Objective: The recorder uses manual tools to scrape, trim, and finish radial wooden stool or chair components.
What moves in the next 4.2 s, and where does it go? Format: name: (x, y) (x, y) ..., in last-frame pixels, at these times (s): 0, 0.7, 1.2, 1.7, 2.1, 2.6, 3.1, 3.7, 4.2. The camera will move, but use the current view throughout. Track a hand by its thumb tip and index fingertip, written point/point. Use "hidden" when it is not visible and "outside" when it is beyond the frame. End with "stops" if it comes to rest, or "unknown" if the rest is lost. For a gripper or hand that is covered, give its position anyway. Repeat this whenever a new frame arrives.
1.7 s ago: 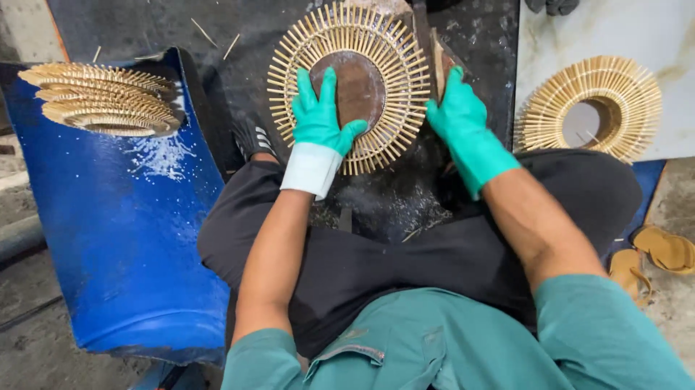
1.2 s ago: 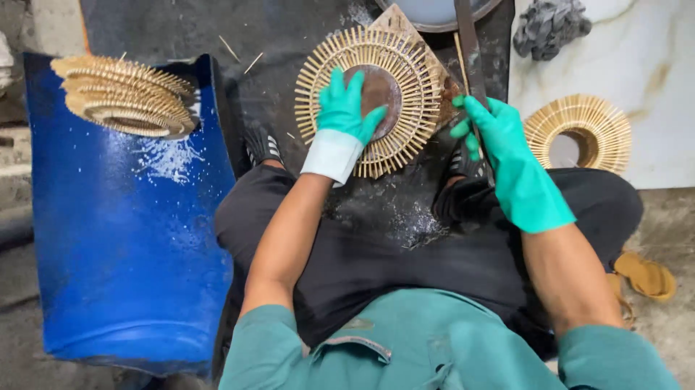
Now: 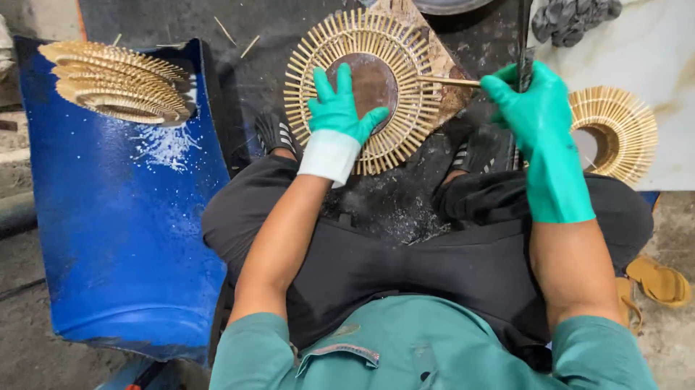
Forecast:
radial bamboo spoke frame: (363, 92) (369, 88) (368, 84) (371, 86) (373, 85) (372, 85) (378, 88) stops
large brown wooden disc: (359, 95) (366, 88) (365, 82) (369, 82) (369, 81) (369, 83) (374, 85) (381, 86) (379, 87)
long dark metal knife: (522, 70) (508, 102) (522, 71) (501, 69) (496, 68) (461, 190) (501, 148) (510, 133) (467, 172)
flat bamboo stick: (472, 83) (472, 81) (484, 87) (474, 92) (469, 85) (434, 188) (459, 151) (479, 123) (438, 174)
left hand: (385, 118)/(343, 64) (384, 120)/(361, 60) (390, 121)/(368, 58) (383, 128)/(384, 67) (389, 122)/(371, 55) (394, 118)/(368, 53) (394, 123)/(372, 62) (396, 130)/(392, 64) (396, 129)/(392, 67)
right hand: (486, 79)/(494, 80) (501, 83)/(492, 81) (492, 84)/(507, 83) (475, 89)/(491, 91) (472, 85)/(485, 84) (454, 181)/(456, 157) (470, 156)/(521, 112) (498, 124)/(518, 93) (461, 167)/(470, 139)

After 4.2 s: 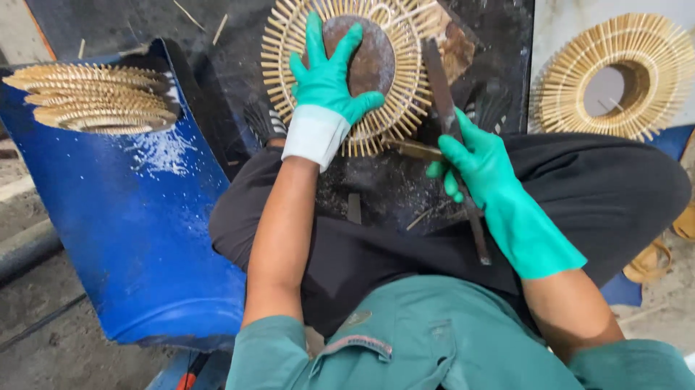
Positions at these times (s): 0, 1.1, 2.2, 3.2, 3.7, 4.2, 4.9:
radial bamboo spoke frame: (352, 63) (358, 66) (350, 73) (347, 76) (340, 73) (338, 76) (333, 76)
large brown wooden disc: (350, 61) (355, 65) (348, 73) (345, 74) (337, 70) (336, 74) (330, 73)
long dark metal knife: (456, 146) (497, 38) (481, 120) (477, 32) (558, 52) (474, 45) (471, 36)
flat bamboo stick: (426, 152) (462, 53) (438, 126) (451, 54) (473, 68) (443, 69) (438, 68)
left hand: (376, 104)/(359, 35) (382, 108)/(359, 29) (369, 124)/(370, 46) (373, 116)/(351, 40) (371, 105)/(345, 34) (369, 113)/(348, 40) (364, 115)/(344, 41)
right hand: (451, 139)/(459, 105) (469, 52)/outside (456, 123)/(493, 80) (456, 50)/(476, 44) (509, 53)/(508, 48) (449, 60)/(465, 56) (444, 60)/(460, 65)

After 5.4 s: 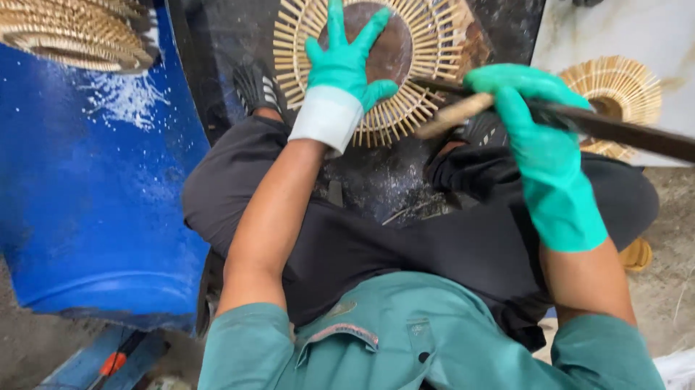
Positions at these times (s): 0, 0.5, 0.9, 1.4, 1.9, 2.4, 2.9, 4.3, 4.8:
radial bamboo spoke frame: (367, 52) (366, 52) (365, 53) (364, 45) (365, 50) (367, 56) (368, 52) (385, 54) (380, 53)
large brown wooden disc: (366, 48) (364, 48) (364, 51) (363, 41) (364, 46) (362, 54) (364, 48) (382, 53) (378, 49)
long dark metal knife: (559, 115) (585, 89) (511, 47) (554, 73) (555, 86) (554, 92) (556, 94) (509, 76) (494, 147)
flat bamboo stick: (465, 109) (478, 86) (466, 60) (446, 78) (452, 88) (447, 100) (457, 92) (477, 66) (462, 149)
left hand: (389, 93)/(384, 14) (377, 101)/(391, 26) (384, 102)/(384, 22) (382, 91)/(388, 14) (378, 99)/(391, 24) (370, 111)/(394, 51) (372, 101)/(392, 40) (389, 113)/(400, 37) (391, 108)/(396, 32)
right hand: (494, 89)/(485, 81) (506, 82)/(503, 73) (476, 55)/(497, 58) (487, 73)/(488, 60) (484, 73)/(491, 62) (484, 73)/(485, 69) (485, 77)/(488, 74) (491, 63)/(518, 63) (482, 135)/(489, 106)

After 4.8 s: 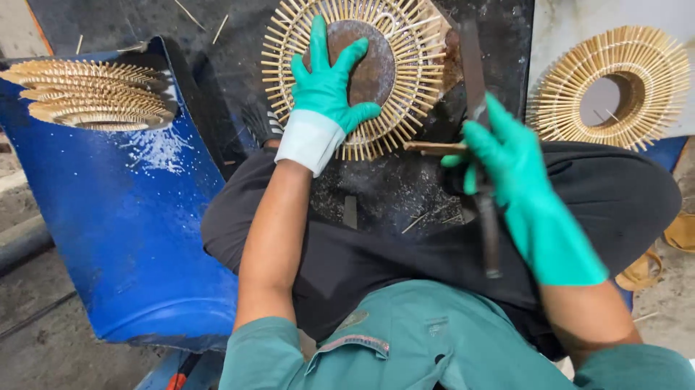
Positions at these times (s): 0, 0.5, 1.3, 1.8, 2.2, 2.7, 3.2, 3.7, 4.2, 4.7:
long dark metal knife: (480, 141) (482, 134) (493, 63) (489, 82) (456, 183) (534, 83) (485, 61) (543, 101) (538, 111) (526, 112)
flat bamboo stick: (447, 147) (442, 149) (461, 66) (457, 77) (431, 186) (474, 80) (454, 61) (452, 106) (441, 116) (434, 118)
left hand: (376, 118)/(365, 45) (372, 124)/(369, 55) (376, 129)/(372, 52) (374, 120)/(359, 45) (380, 113)/(355, 41) (375, 122)/(356, 51) (375, 122)/(359, 46) (373, 111)/(346, 43) (374, 111)/(350, 43) (368, 118)/(356, 48)
right hand: (462, 132)/(470, 99) (463, 132)/(476, 92) (470, 64)/(523, 1) (472, 72)/(519, 12) (441, 172)/(444, 139) (504, 84)/(592, 2) (466, 60)/outside (479, 76)/(476, 54) (462, 82)/(455, 69) (460, 96)/(457, 74)

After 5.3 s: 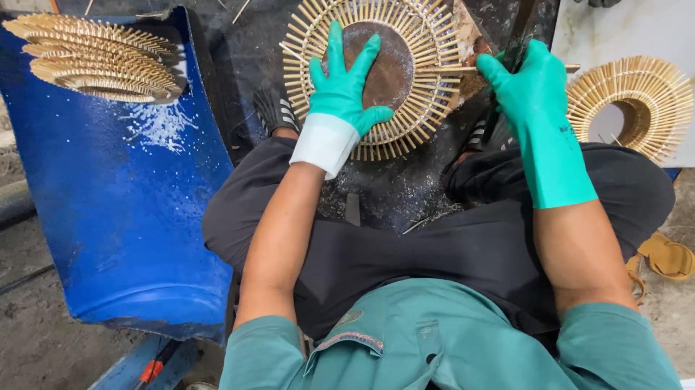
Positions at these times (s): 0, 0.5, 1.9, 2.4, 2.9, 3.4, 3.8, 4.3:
radial bamboo spoke frame: (371, 71) (370, 59) (376, 65) (389, 79) (387, 72) (397, 98) (406, 93) (400, 80)
large brown wooden disc: (369, 68) (367, 56) (375, 61) (382, 81) (376, 73) (390, 102) (403, 97) (398, 87)
long dark metal knife: (510, 56) (575, 43) (518, 61) (550, 61) (471, 48) (463, 168) stops
flat bamboo stick: (472, 69) (474, 38) (486, 64) (508, 54) (484, 81) (473, 147) stops
left hand: (389, 118)/(376, 41) (389, 105)/(374, 31) (388, 115)/(379, 38) (384, 107)/(365, 43) (398, 85)/(378, 13) (372, 37)/(353, 23) (376, 18)/(359, 5) (391, 74)/(366, 1)
right hand: (481, 61)/(509, 65) (519, 42)/(518, 31) (483, 64)/(506, 68) (516, 62)/(530, 58) (464, 87)/(474, 71) (419, 27)/(446, 31) (411, 14)/(438, 10) (427, 17)/(456, 20)

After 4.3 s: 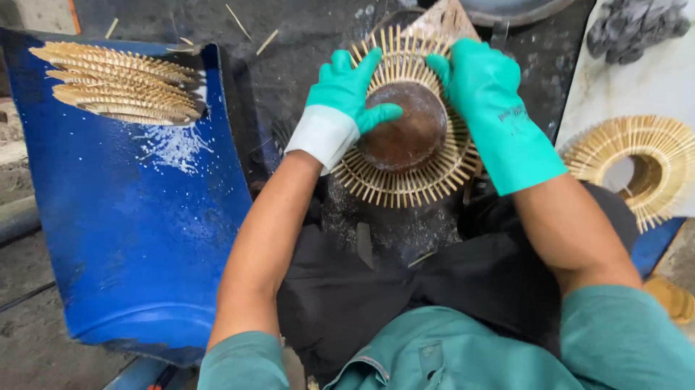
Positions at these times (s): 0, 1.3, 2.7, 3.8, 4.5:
radial bamboo spoke frame: (403, 119) (407, 101) (505, 88) (390, 102) (394, 103)
large brown wooden disc: (401, 126) (399, 98) (383, 105) hidden hidden
long dark metal knife: (459, 205) (459, 205) (459, 205) (459, 205) (568, 185)
small dark wooden disc: hidden hidden (498, 94) (384, 105) (389, 101)
left hand: (395, 114)/(375, 48) (367, 114)/(325, 64) (496, 101)/(485, 60) (405, 146)/(414, 79) (424, 132)/(404, 62)

